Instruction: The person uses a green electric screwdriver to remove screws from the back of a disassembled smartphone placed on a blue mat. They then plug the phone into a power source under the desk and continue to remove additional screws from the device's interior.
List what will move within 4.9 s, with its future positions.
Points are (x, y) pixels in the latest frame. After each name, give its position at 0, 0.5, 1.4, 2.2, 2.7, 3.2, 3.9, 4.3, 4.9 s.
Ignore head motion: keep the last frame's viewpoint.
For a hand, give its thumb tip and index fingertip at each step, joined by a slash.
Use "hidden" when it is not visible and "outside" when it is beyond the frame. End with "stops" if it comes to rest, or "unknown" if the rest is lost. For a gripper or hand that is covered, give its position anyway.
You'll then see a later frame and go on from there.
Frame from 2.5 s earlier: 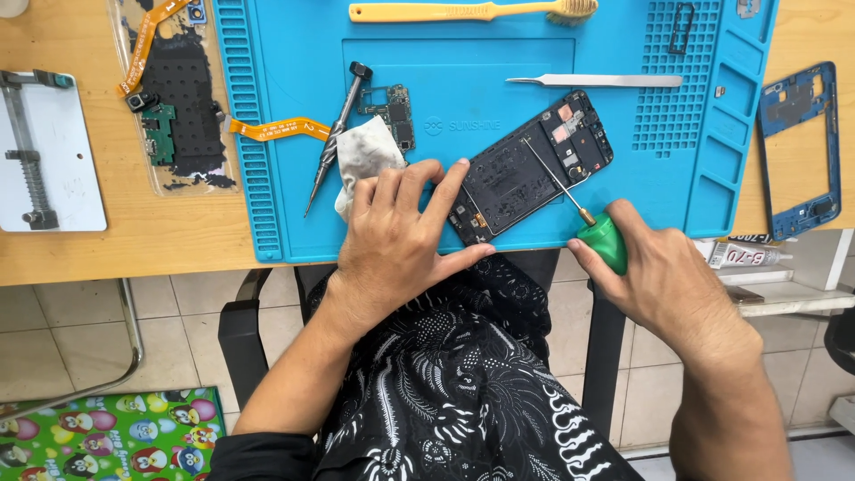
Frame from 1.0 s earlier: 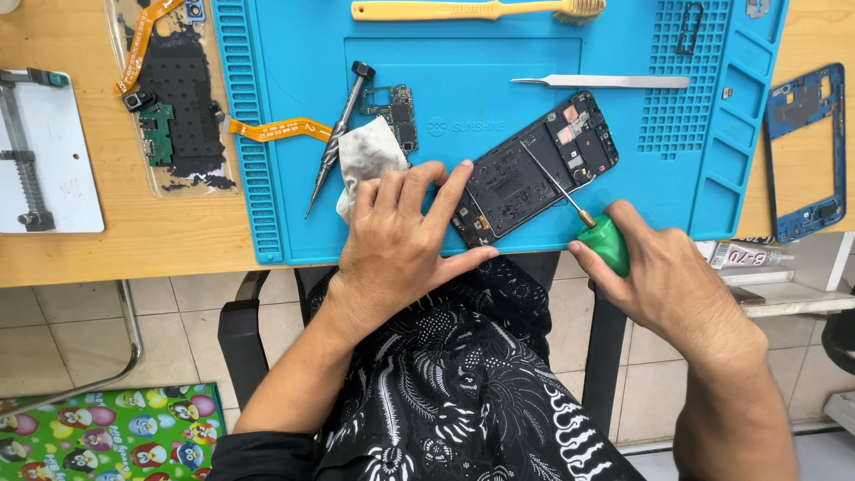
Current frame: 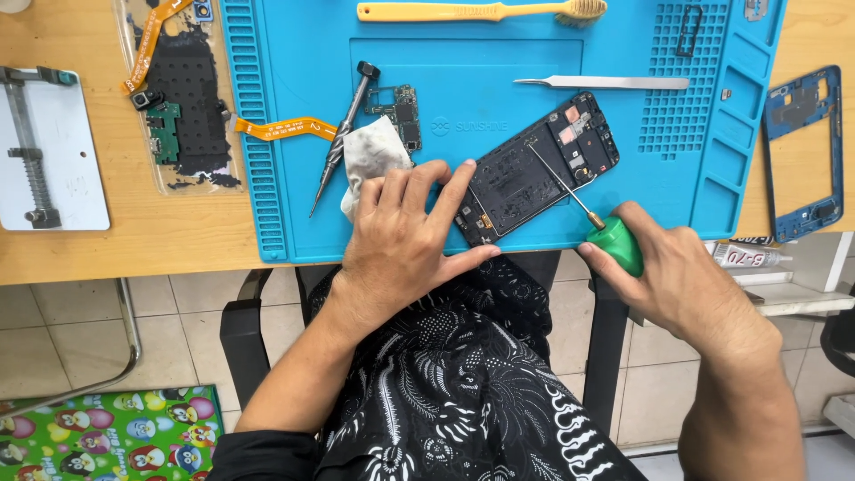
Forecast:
right hand: (584, 257)/(615, 237) (586, 254)/(615, 239) (585, 251)/(621, 234) (614, 265)/(588, 230) (610, 263)/(583, 229) (642, 262)/(578, 231) (604, 264)/(574, 230) (630, 256)/(580, 231) (623, 257)/(587, 227)

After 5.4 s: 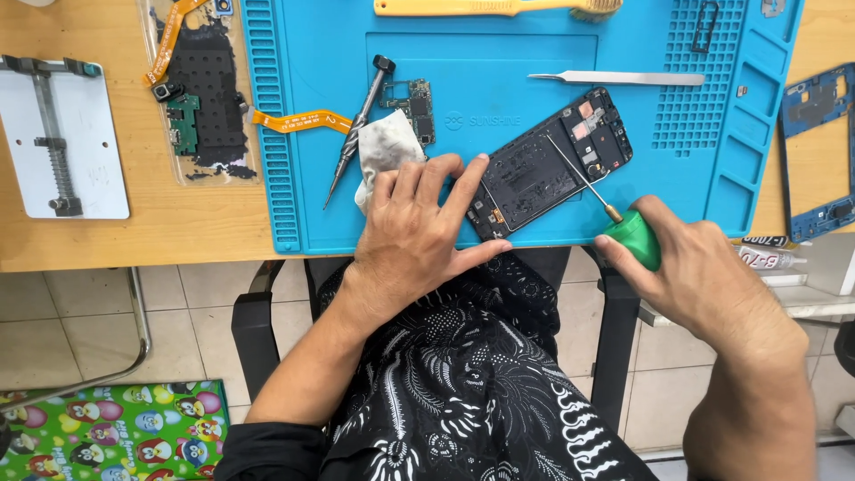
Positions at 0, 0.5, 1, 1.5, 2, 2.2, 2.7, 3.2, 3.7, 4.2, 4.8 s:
right hand: (615, 263)/(607, 226) (632, 263)/(593, 232) (616, 265)/(595, 227) (616, 262)/(593, 230) (624, 259)/(588, 232) (601, 271)/(594, 227) (624, 261)/(593, 231) (619, 271)/(604, 227) (660, 268)/(601, 241) (599, 277)/(623, 231) (654, 261)/(592, 240)

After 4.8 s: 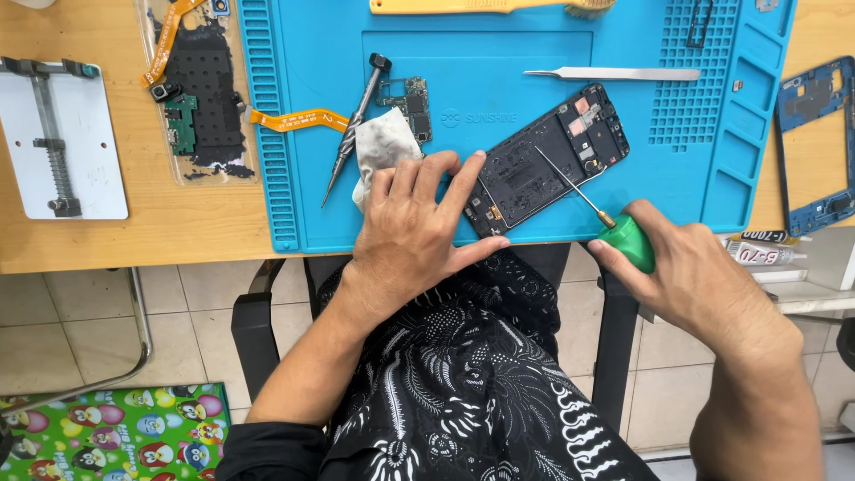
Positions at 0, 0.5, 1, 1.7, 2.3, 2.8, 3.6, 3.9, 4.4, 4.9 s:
green electric screwdriver: (627, 242) (634, 240) (629, 240) (625, 236) (627, 234) (623, 253) (578, 316) (575, 347) (682, 251) (704, 166)
left hand: (512, 241)/(474, 156) (512, 241)/(474, 156) (511, 241)/(475, 155) (512, 241)/(474, 156) (513, 240)/(475, 155) (507, 231)/(482, 163) (489, 288)/(484, 286) (470, 344)/(464, 339) (231, 281)/(243, 294) (544, 213)/(532, 132)
right hand: (653, 257)/(591, 236) (629, 261)/(602, 227) (629, 259)/(595, 229) (636, 254)/(587, 229) (604, 265)/(599, 214) (588, 265)/(610, 247) (551, 338)/(565, 298) (544, 373)/(572, 336) (644, 269)/(690, 234) (669, 186)/(715, 141)

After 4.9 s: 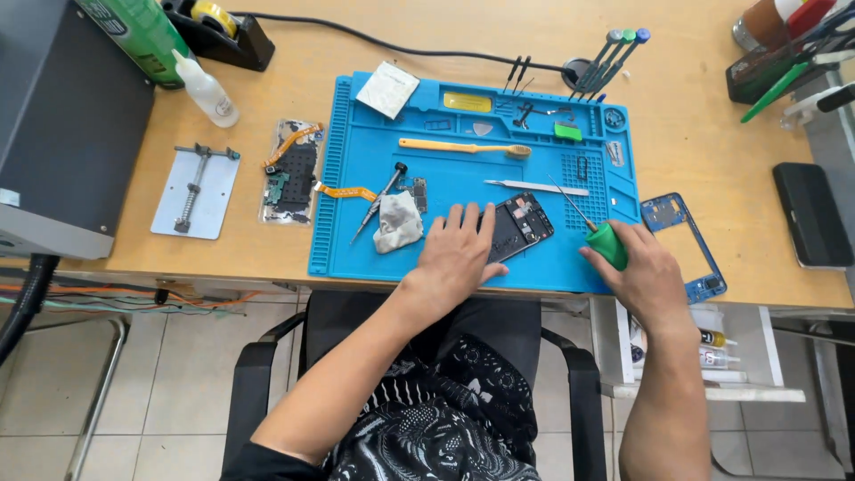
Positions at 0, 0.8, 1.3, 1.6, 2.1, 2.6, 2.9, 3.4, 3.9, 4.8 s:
green electric screwdriver: (607, 246) (594, 240) (587, 237) stops
black disassembled smartphone: (508, 230) (299, 349) (233, 405) (154, 423) (238, 342) (252, 314) (238, 322) (230, 328) (218, 319) (210, 341)
yellow toothbrush: (464, 147) (464, 147) (477, 122) (383, 215) (284, 313) (285, 289) (240, 300) (255, 296) (237, 297) (229, 317)
left hand: (503, 269)/(489, 208) (301, 402)/(281, 329) (211, 435)/(210, 383) (141, 447)/(124, 423) (230, 352)/(216, 343) (246, 311)/(239, 304) (229, 322)/(220, 315) (214, 328)/(204, 323) (202, 320)/(201, 320) (198, 344)/(186, 340)
right hand: (584, 253)/(604, 225) (506, 207)/(513, 170) (487, 121)/(492, 123) unknown

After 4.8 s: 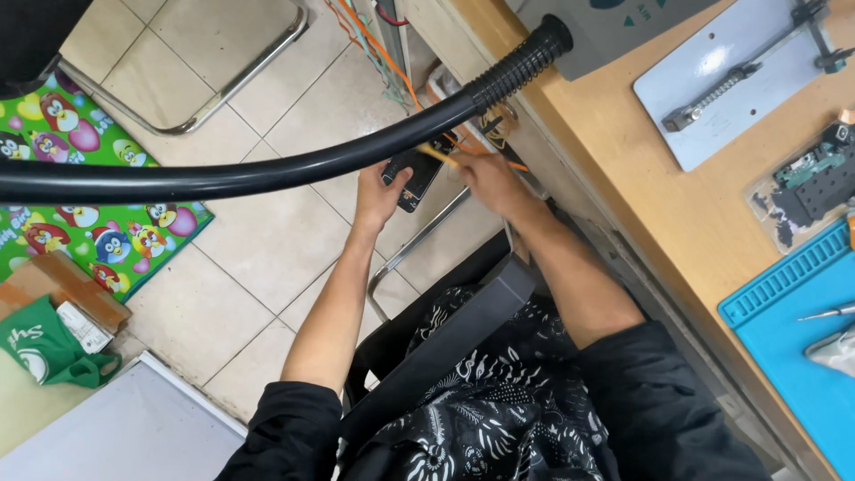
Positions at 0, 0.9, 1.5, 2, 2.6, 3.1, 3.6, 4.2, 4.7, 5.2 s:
green electric screwdriver: outside outside outside outside outside outside outside outside outside (627, 433)
black disassembled smartphone: (417, 170) (389, 217) (484, 286) outside outside outside stops
yellow toothbrush: (448, 159) (426, 217) outside outside stops
crumpled white cloth: (834, 354) (834, 354) (834, 354) (834, 354) (834, 354) (834, 354) (834, 354) outside outside outside
left hand: (410, 168)/(398, 149) (380, 236)/(361, 207) (464, 326)/(457, 275) outside outside unknown
right hand: (454, 172)/(444, 170) (446, 236)/(432, 230) outside outside outside outside outside outside outside outside

